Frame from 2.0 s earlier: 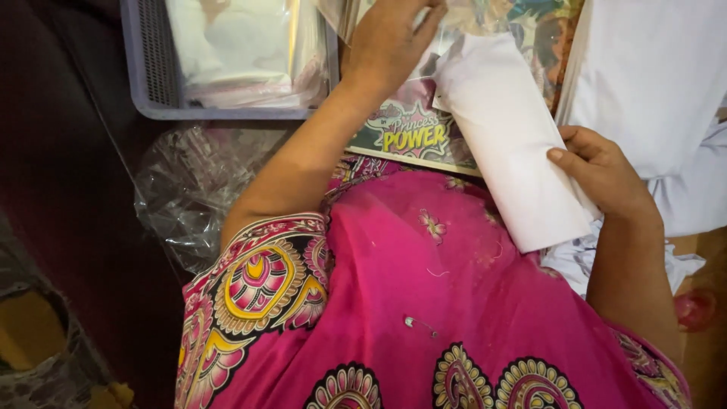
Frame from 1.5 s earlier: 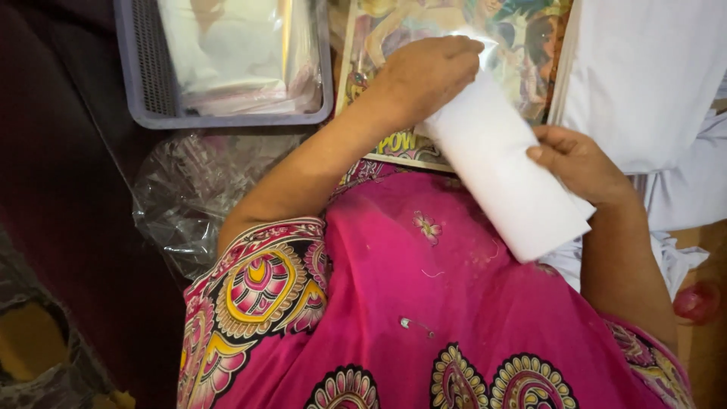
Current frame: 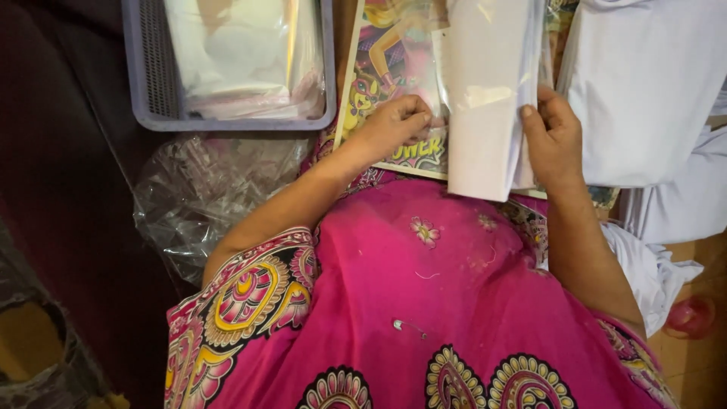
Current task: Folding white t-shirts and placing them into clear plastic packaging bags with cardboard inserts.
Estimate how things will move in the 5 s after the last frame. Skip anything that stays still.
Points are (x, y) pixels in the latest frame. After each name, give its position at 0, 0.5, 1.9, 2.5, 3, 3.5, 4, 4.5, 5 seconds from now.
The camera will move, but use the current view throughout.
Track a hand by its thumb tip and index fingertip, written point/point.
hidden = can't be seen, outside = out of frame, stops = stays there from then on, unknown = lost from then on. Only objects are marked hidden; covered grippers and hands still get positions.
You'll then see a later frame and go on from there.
folded white t-shirt: (491, 85) (488, 85) (480, 91) (479, 90) (483, 85) (467, 97) (469, 98) (468, 96) (486, 32)
clear plastic packaging bag: (471, 62) (472, 62) (482, 40) (481, 36) (485, 55) (472, 77) (472, 86) (470, 88) (484, 49)
left hand: (430, 116)/(434, 119) (429, 115)/(428, 129) (426, 129)/(428, 111) (423, 128)/(420, 122) (415, 117)/(413, 96) (391, 131)/(393, 119) (385, 129)/(390, 130) (384, 173)/(389, 174) (411, 130)/(410, 134)
right hand: (529, 111)/(532, 93) (524, 104)/(523, 83) (483, 69)/(510, 6) (466, 61)/(498, 6) (533, 137)/(561, 99) (521, 149)/(520, 148) (517, 165)/(515, 165) (495, 192)/(496, 198) (549, 142)/(542, 145)

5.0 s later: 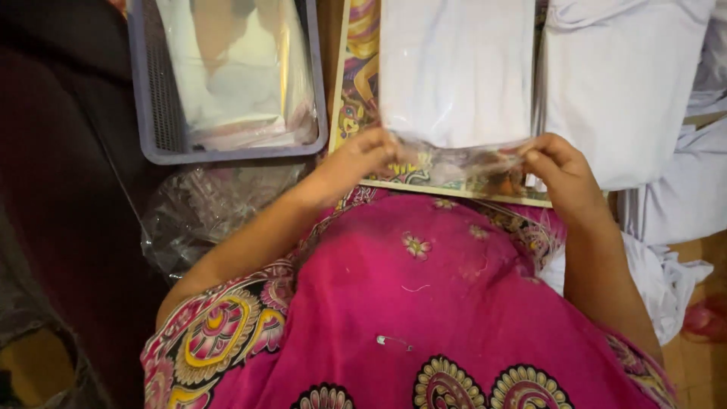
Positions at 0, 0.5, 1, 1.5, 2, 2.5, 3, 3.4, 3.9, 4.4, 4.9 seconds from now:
folded white t-shirt: (457, 59) (452, 66) (469, 62) (469, 53) (469, 27) (470, 52) (450, 97) (452, 90) (455, 83) (454, 78) (454, 76)
clear plastic packaging bag: (457, 74) (453, 79) (470, 79) (468, 67) (469, 42) (470, 66) (449, 106) (451, 98) (455, 83) (454, 78) (454, 76)
left hand: (396, 151)/(395, 155) (375, 141)/(376, 145) (405, 129)/(424, 121) (406, 130)/(425, 120) (405, 131)/(426, 120) (398, 156)/(410, 135) (366, 189)/(390, 159) (372, 193)/(388, 161) (389, 148)/(389, 145) (384, 134)/(386, 121) (377, 168)/(383, 130)
right hand: (528, 153)/(521, 157) (513, 145)/(510, 132) (460, 132)/(463, 123) (435, 155)/(444, 152) (428, 150)/(441, 144) (522, 247)/(524, 247) (520, 209)/(501, 175) (489, 190)/(490, 180) (508, 159)/(503, 158) (498, 158)/(509, 143) (506, 149)/(512, 145)

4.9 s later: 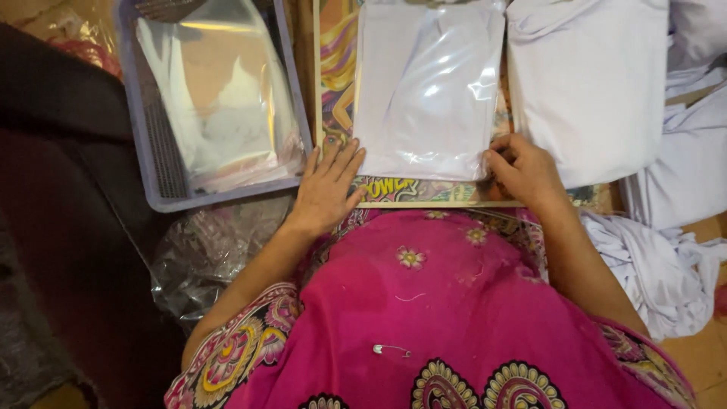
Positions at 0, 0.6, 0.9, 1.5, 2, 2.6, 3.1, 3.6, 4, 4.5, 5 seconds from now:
folded white t-shirt: (428, 91) (455, 118) (397, 106) (398, 102) outside outside outside outside outside hidden hidden
clear plastic packaging bag: (428, 91) (455, 118) (397, 106) (398, 102) outside outside outside outside outside hidden hidden
folded white t-shirt: (587, 89) (587, 89) (587, 89) (587, 89) (587, 89) (587, 89) (587, 89) (589, 93) (608, 95) (622, 106) (422, 130)
clear plastic packaging bag: (216, 97) (216, 97) (216, 97) (216, 97) (216, 97) (224, 89) (246, 76) (396, 109) (404, 113) (406, 111) (338, 127)
left hand: (366, 187)/(365, 152) (397, 189)/(415, 154) (341, 147)/(346, 143) (369, 126)/(371, 114) outside (259, 156)/(248, 155) (263, 83)/(264, 67) (437, 194)/(432, 179) (403, 177)/(409, 152) (411, 156)/(419, 127) (383, 163)/(380, 134)
right hand: (488, 154)/(493, 148) (493, 183)/(473, 179) (468, 191)/(458, 187) (465, 196)/(454, 193) (469, 200)/(458, 197) (472, 195)/(462, 192) (643, 127)/(645, 109) (659, 118)/(657, 114) (665, 113)/(671, 112) (709, 119)/(714, 83) (496, 148)/(499, 131)

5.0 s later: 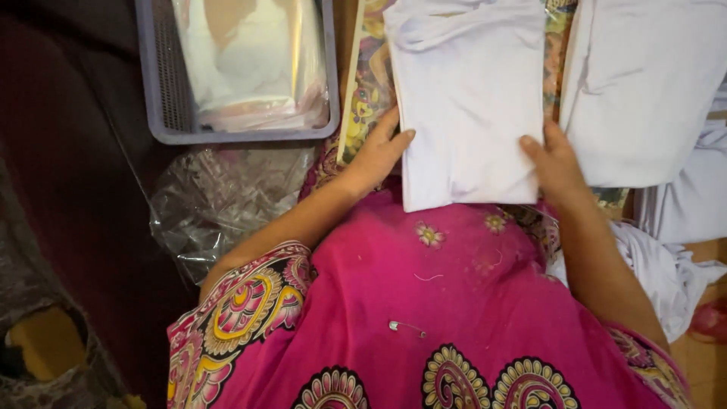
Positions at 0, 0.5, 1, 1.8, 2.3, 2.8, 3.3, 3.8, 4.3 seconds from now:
folded white t-shirt: (468, 102) (495, 102) (539, 115) (523, 161) (505, 170) (517, 136) (522, 125) (505, 115) (487, 103)
clear plastic packaging bag: (386, 74) (386, 74) (430, 96) (449, 89) (451, 72) (475, 78) (475, 86) (467, 83) (469, 77)
left hand: (414, 132)/(415, 100) (488, 156)/(493, 100) (441, 136)/(451, 118) (423, 112)/(424, 92) (434, 61)/(428, 60) (477, 122)/(485, 102) (425, 76)/(422, 65) (429, 116)/(431, 117) (422, 112)/(426, 111)
right hand: (531, 136)/(538, 118) (518, 130)/(517, 115) (572, 141)/(569, 141) (572, 178)/(561, 172) (546, 174)/(534, 169) (548, 151)/(542, 137) (546, 152)/(543, 140) (531, 130)/(527, 126) (525, 116)/(524, 102)

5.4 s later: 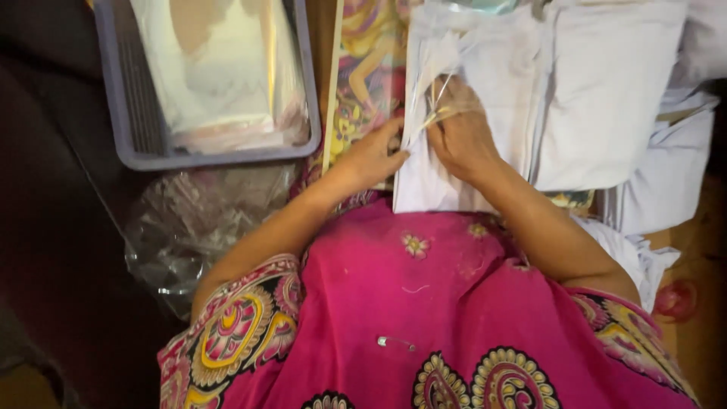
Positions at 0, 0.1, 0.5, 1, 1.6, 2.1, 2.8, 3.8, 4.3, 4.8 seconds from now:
folded white t-shirt: (468, 108) (470, 110) (464, 111) (467, 107) (449, 111) (453, 110) (447, 72) (478, 88) (476, 61) (458, 92)
clear plastic packaging bag: (468, 68) (471, 64) (469, 58) (470, 81) (451, 96) (456, 106) (446, 85) (480, 107) (479, 79) (456, 100)
left hand: (408, 153)/(411, 122) (406, 154)/(415, 127) (402, 154)/(410, 132) (410, 152)/(405, 105) (383, 159)/(387, 145) (391, 199)/(394, 196) (379, 164)/(367, 168) (401, 144)/(428, 127) (406, 140)/(429, 127) (370, 170)/(390, 150)
right hand: (427, 120)/(427, 84) (417, 100)/(426, 56) (406, 71)/(425, 22) (518, 153)/(534, 120) (500, 165)/(497, 164) (495, 204)/(494, 207) (540, 147)/(537, 133) (439, 174)/(444, 168) (439, 177)/(445, 167) (545, 291)/(545, 295)

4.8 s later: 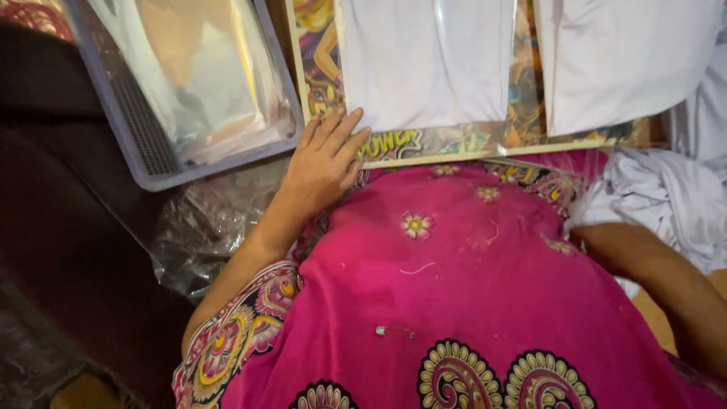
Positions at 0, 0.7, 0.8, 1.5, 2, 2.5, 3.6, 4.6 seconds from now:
folded white t-shirt: (426, 51) (419, 30) (424, 31) (425, 26) (431, 31) (495, 100) hidden hidden
clear plastic packaging bag: (426, 61) (419, 36) (424, 31) (425, 26) (431, 31) (495, 100) hidden hidden
clear plastic packaging bag: (187, 74) (187, 74) (187, 74) (187, 74) (187, 74) (187, 74) (182, 50) (395, 16)
left hand: (355, 156)/(369, 132) (355, 150)/(365, 143) (353, 140)/(363, 135) (357, 129)/(365, 109) (379, 168)/(381, 127) (419, 181)/(436, 134) (239, 91)/(227, 90) (379, 63)/(378, 47)
right hand: (579, 252)/(582, 256) (489, 146)/(486, 138) (494, 132)/(494, 127) (504, 110)/(513, 85) (505, 110)/(512, 108) (520, 176)/(502, 170) (569, 143)/(559, 129) outside

